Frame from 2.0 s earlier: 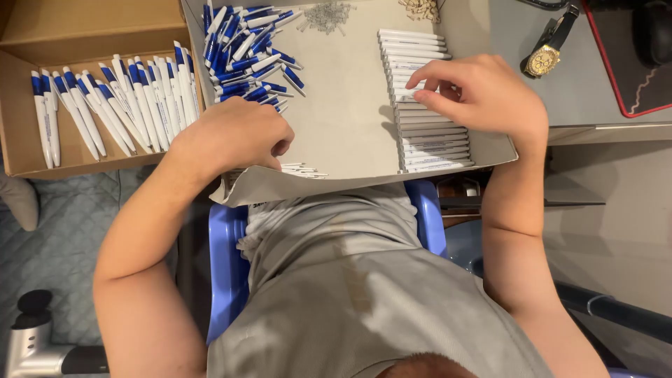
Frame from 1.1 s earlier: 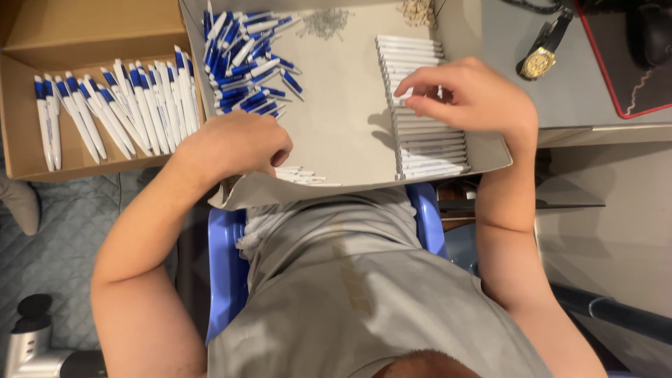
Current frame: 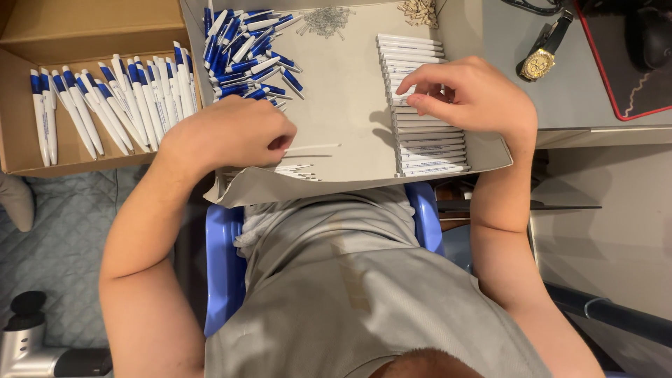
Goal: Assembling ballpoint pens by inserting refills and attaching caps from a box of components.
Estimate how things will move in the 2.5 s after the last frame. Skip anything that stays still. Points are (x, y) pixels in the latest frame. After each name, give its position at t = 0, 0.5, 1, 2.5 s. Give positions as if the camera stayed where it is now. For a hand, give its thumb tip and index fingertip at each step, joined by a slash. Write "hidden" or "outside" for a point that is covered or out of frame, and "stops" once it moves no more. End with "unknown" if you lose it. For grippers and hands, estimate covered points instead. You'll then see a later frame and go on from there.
thin white ink refill: (313, 147) (367, 100) (379, 101) (390, 115)
left hand: (266, 143)/(258, 154) (326, 102)/(320, 107) (347, 103)/(336, 101) (279, 101)/(272, 98)
right hand: (411, 100)/(405, 97) (406, 111)/(400, 98) (414, 101)/(389, 93) (412, 103)/(405, 105)

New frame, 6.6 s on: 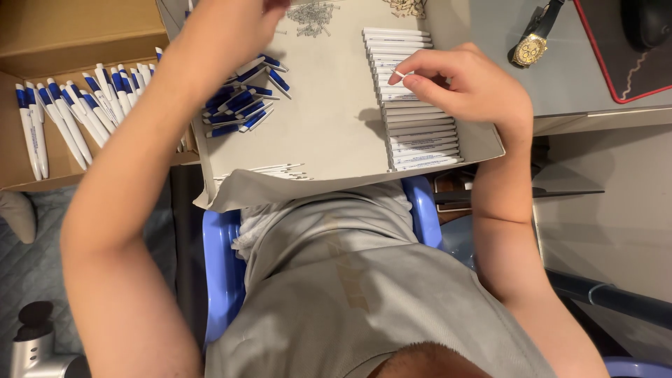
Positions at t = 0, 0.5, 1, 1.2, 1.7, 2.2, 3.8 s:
thin white ink refill: (403, 77) (386, 118) (365, 169) (348, 168) (347, 155) (347, 156) (414, 103)
small metal spring: hidden hidden (339, 175) (343, 170) (343, 156) (343, 158) (407, 101)
left hand: (279, 15)/(290, 9) (298, 141)/(300, 134) (328, 175)/(331, 170) (337, 166)/(338, 165) (333, 155)/(334, 156) (333, 154)/(337, 156) (123, 292)/(124, 294)
right hand: (408, 79)/(397, 86) (422, 97)/(405, 91) (375, 170)/(365, 163) (360, 159)/(350, 164) (361, 146)/(352, 153) (358, 150)/(350, 154) (437, 104)/(419, 107)

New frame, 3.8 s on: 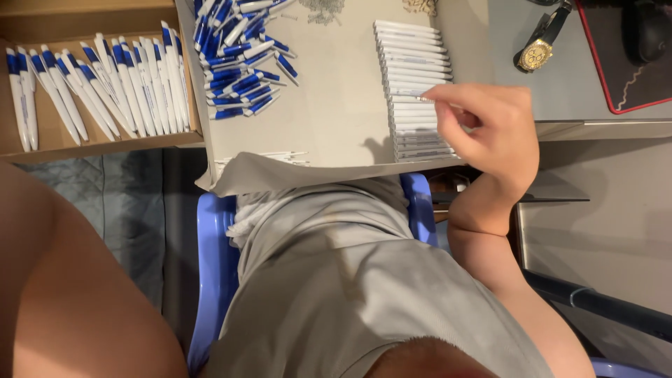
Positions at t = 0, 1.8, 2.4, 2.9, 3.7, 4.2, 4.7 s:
small metal spring: (418, 98) (412, 103) (411, 93) (404, 107) stops
right hand: (447, 103)/(430, 104) (434, 107)/(416, 103) (430, 86)/(412, 89) (414, 102)/(400, 105) (419, 102)/(409, 101) (419, 106)/(411, 111) (422, 103)/(411, 110)

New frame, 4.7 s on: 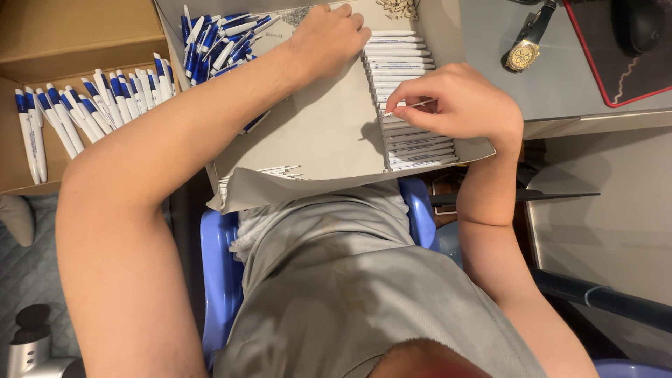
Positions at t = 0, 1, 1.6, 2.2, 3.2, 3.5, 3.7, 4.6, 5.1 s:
thin white ink refill: (413, 106) (412, 106) (411, 107) (409, 107) (352, 125) (341, 134) (339, 131) hidden hidden
white pen barrel: (391, 33) (347, 39) (311, 246) hidden (316, 127) (318, 129) (316, 132) hidden hidden
small metal spring: (388, 114) (389, 114) (388, 115) (387, 114) (347, 126) hidden hidden hidden hidden
left hand: (342, 41)/(350, 41) (323, 36)/(340, 16) (243, 343)/(301, 310) (309, 219)/(326, 206) (328, 131)/(330, 117) (327, 134)/(329, 117) (328, 136)/(328, 119) (332, 136)/(320, 136) (329, 136)/(310, 142)
right hand: (404, 107)/(394, 114) (404, 108)/(396, 115) (402, 109)/(396, 116) (402, 108)/(396, 114) (370, 115)/(364, 117) (352, 126)/(357, 126) (355, 121)/(362, 123) (351, 118)/(361, 126) (326, 129)/(337, 126)

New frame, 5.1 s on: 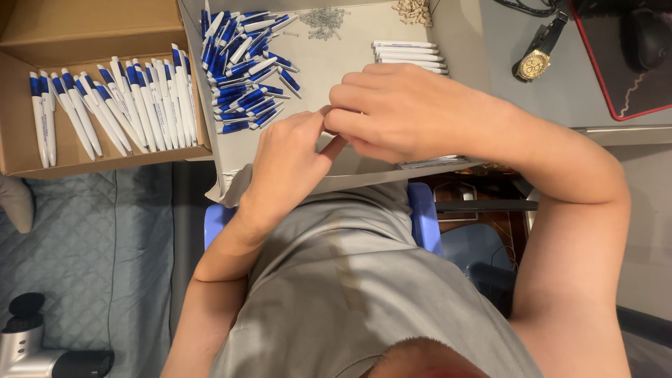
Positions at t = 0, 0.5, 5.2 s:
white pen barrel: hidden (359, 128) (326, 124)
left hand: (342, 133)/(323, 138) (336, 135)/(332, 128) (314, 129)/(312, 132)
right hand: (343, 125)/(354, 122) (332, 133)/(333, 118) (322, 62)/(306, 49)

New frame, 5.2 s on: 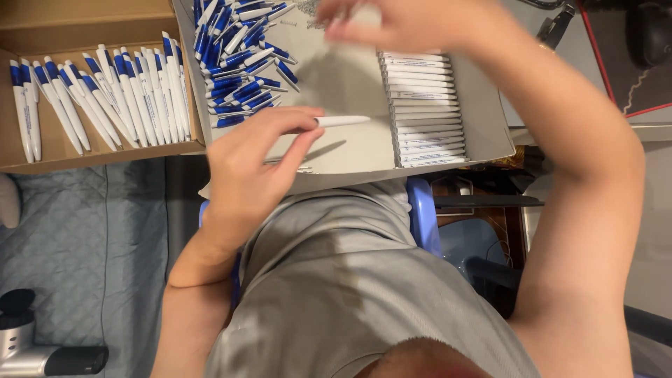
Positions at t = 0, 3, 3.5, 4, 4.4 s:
right hand: (325, 57)/(307, 42) (409, 124)/(399, 117) (412, 143)/(407, 139) (413, 159)/(413, 155) (416, 159)/(418, 155)

